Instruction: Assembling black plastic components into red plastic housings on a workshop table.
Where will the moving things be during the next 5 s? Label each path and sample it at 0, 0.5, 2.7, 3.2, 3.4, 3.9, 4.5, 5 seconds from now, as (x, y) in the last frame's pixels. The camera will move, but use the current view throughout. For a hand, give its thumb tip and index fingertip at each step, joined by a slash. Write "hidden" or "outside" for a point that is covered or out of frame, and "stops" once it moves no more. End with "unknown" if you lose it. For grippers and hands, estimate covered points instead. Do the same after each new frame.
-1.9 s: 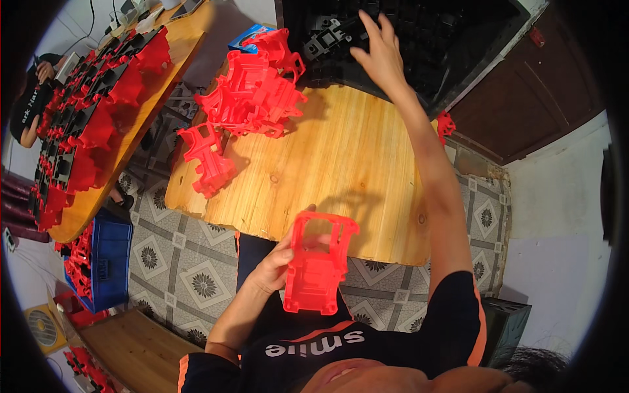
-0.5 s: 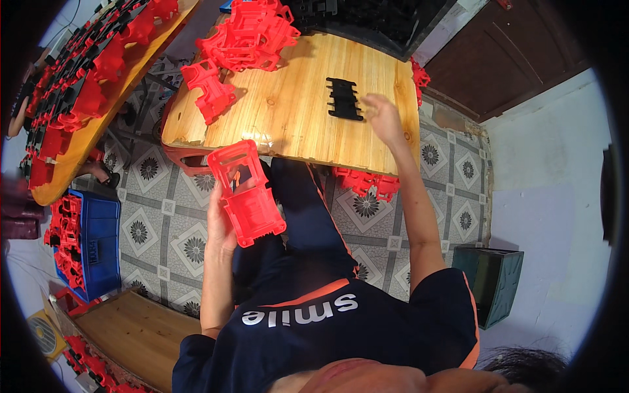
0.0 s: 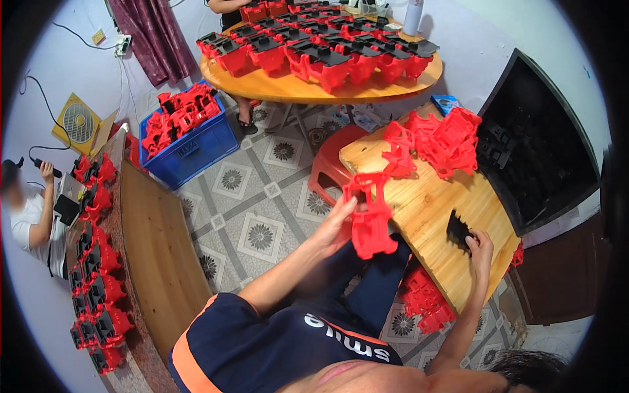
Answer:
red plastic housing: (370, 216) (374, 219) (83, 231) hidden hidden hidden hidden hidden
black plastic base plate: (459, 231) (398, 214) (71, 225) hidden hidden hidden hidden hidden
red plastic housing: (398, 150) (398, 150) (398, 150) (398, 150) (398, 150) (398, 150) (397, 194) (385, 206)
left hand: (352, 196)/(360, 187) (370, 200)/(373, 181) (61, 234)/(67, 247) (101, 193)/(110, 201) (180, 131)/(188, 137) (315, 139)/(324, 117) (378, 179)/(395, 182) (364, 195)/(376, 196)
right hand: (468, 236)/(468, 231) (399, 236)/(413, 230) (356, 220)/(355, 211) (369, 234)/(368, 224) (360, 239)/(360, 228) (426, 161)/(436, 149) (412, 228)/(415, 209) (504, 155)/(511, 155)

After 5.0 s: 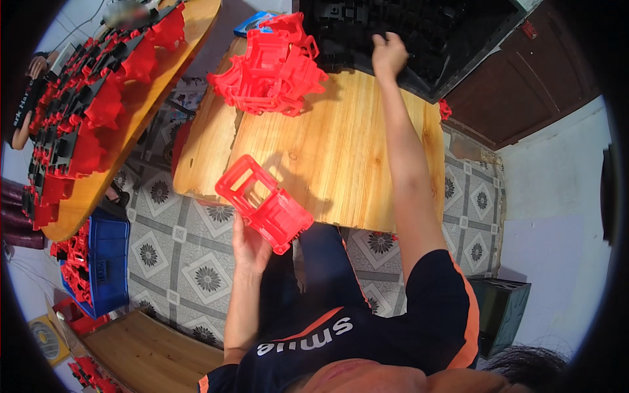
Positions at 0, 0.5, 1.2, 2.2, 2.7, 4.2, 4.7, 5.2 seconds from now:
red plastic housing: (264, 203) (283, 210) (280, 224) (275, 238) (158, 244) outside outside hidden
black plastic base plate: hidden (368, 169) (306, 228) (295, 242) (185, 245) outside hidden hidden
left hand: (234, 213)/(251, 195) (250, 211)/(264, 192) (270, 235)/(255, 195) (282, 249)/(248, 201) (154, 288)/(119, 264) outside unknown
right hand: (376, 35)/(386, 31) (387, 142)/(392, 126) (330, 255)/(312, 254) (283, 217)/(280, 192) (217, 288)/(193, 232) (200, 317)/(179, 302) (247, 295)/(233, 284) (288, 79)/(297, 39)

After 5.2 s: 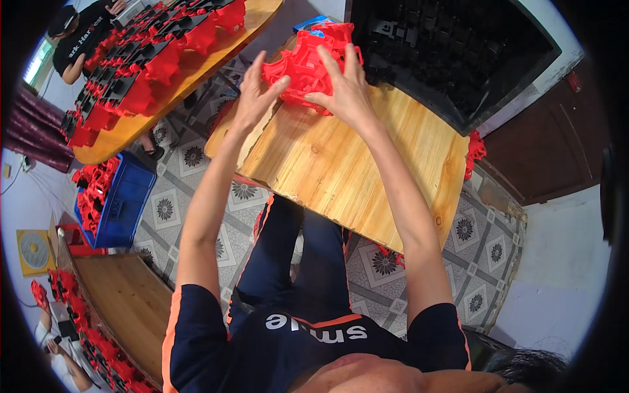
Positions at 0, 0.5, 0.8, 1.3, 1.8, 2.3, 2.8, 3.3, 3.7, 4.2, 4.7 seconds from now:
red plastic housing: (293, 74) (290, 67) (331, 177) (281, 169) (275, 189) (297, 210) (293, 213) (282, 219) (285, 214) (238, 151) (285, 86)
black plastic base plate: hidden hidden hidden hidden (449, 148) (418, 193) (306, 223) (293, 221) (284, 212) (236, 141) (276, 71)
red plastic housing: (322, 90) (351, 103) (362, 128) stops
red plastic housing: hidden hidden (286, 75) (286, 75) (286, 75) (286, 75) (286, 75) (286, 75) (286, 75) (282, 70) (333, 61)
red plastic housing: hidden hidden (293, 71) (293, 71) (293, 71) (293, 71) (293, 71) (293, 71) (293, 71) (290, 64) (336, 54)
left hand: (286, 79)/(265, 56) (267, 101)/(261, 99) (276, 214)/(295, 173) (252, 176)/(263, 154) (244, 193)/(260, 175) (271, 214)/(278, 180) (284, 215)/(280, 175) (290, 226)/(276, 175) (265, 196)/(263, 173) (213, 133)/(216, 130) (258, 65)/(262, 75)
right hand: (318, 82)/(330, 49) (356, 113)/(377, 79) (392, 182)/(378, 124) (388, 69)/(403, 71) (473, 132)/(473, 117) (415, 200)/(419, 188) (309, 255)/(305, 240) (293, 253)/(293, 233) (295, 203)/(304, 172) (251, 86)/(254, 59) (320, 61)/(332, 42)

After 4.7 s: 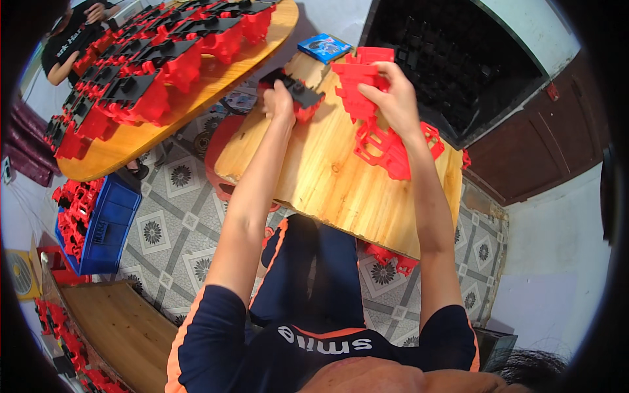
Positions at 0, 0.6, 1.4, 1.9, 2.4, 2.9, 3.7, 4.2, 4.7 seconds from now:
red plastic housing: (300, 104) (308, 94) stops
black plastic base plate: (293, 88) (312, 83) stops
red plastic housing: (362, 84) (350, 205) (376, 255) (364, 237) (360, 216) (350, 228) (291, 249) (284, 249) (267, 247)
red plastic housing: (366, 79) (355, 197) (397, 251) (449, 220) (424, 183) stops
black plastic base plate: hidden hidden hidden hidden hidden hidden (363, 200) (333, 164) (345, 186)
left hand: (278, 80)/(277, 92) (326, 205)/(349, 197) (380, 263)/(364, 215) (367, 233)/(344, 204) (355, 210)/(343, 182) (345, 224)/(329, 186) (275, 253)/(263, 220) (265, 253)/(252, 220) (246, 250)/(240, 223)
right hand: (360, 85)/(370, 68) (360, 256)/(373, 243) (421, 304)/(433, 290) (442, 265)/(455, 261) (439, 117)/(440, 111) (411, 99)/(414, 93) (377, 211)/(379, 207) (335, 160)/(340, 131) (344, 212)/(355, 201)

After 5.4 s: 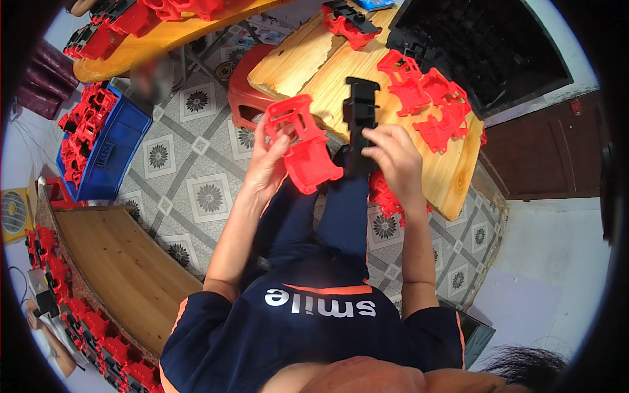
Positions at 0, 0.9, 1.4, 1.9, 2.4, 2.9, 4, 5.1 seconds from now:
red plastic housing: (302, 143) (297, 160) (323, 157) (303, 121) (265, 92) (54, 147) (107, 3) (94, 23)
black plastic base plate: (360, 126) (314, 154) (323, 155) (302, 119) (260, 90) (51, 145) outside (92, 15)
left hand: (285, 136)/(268, 113) (313, 148)/(285, 105) (300, 115)/(311, 110) (268, 79)/(286, 74) (304, 148)/(211, 84) (63, 139)/(53, 166) outside (88, 12)/(93, 18)
right hand: (367, 151)/(370, 131) (324, 185)/(320, 167) (327, 109)/(320, 97) (321, 144)/(327, 104) (298, 131)/(311, 81) (243, 101)/(239, 76) (189, 69)/(180, 60) (192, 65)/(180, 57)

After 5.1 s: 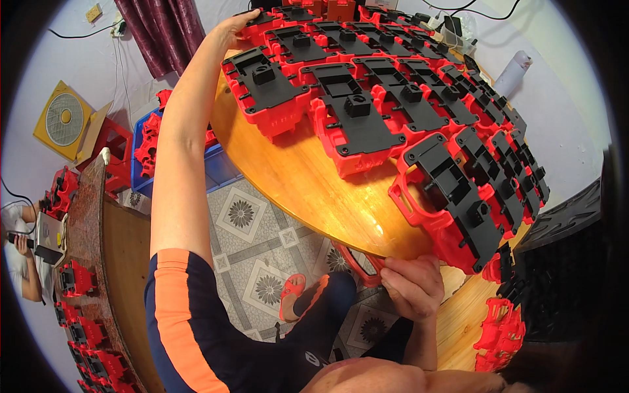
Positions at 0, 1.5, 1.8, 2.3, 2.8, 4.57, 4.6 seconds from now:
red plastic housing: (493, 266) (493, 266) (493, 266) (493, 266) (493, 266) (494, 257) (490, 253)
black plastic base plate: (505, 262) (505, 262) (505, 262) (505, 262) (505, 262) (505, 254) (502, 250)
assembled red housing with black plate: (352, 116) (352, 116) (359, 120) (259, 109) (259, 101) hidden hidden
left hand: (258, 8)/(258, 21) (265, 45)/(224, 32) (376, 169)/(355, 93) (274, 132)/(249, 77) (435, 235)/(433, 168) (490, 279)/(503, 248) (489, 277)/(502, 246)
right hand: (385, 278)/(385, 272) (387, 270)/(388, 262) (379, 269)/(382, 263) (380, 267)/(382, 260) (386, 323)/(390, 321) (509, 289)/(525, 269) (508, 287)/(524, 268)

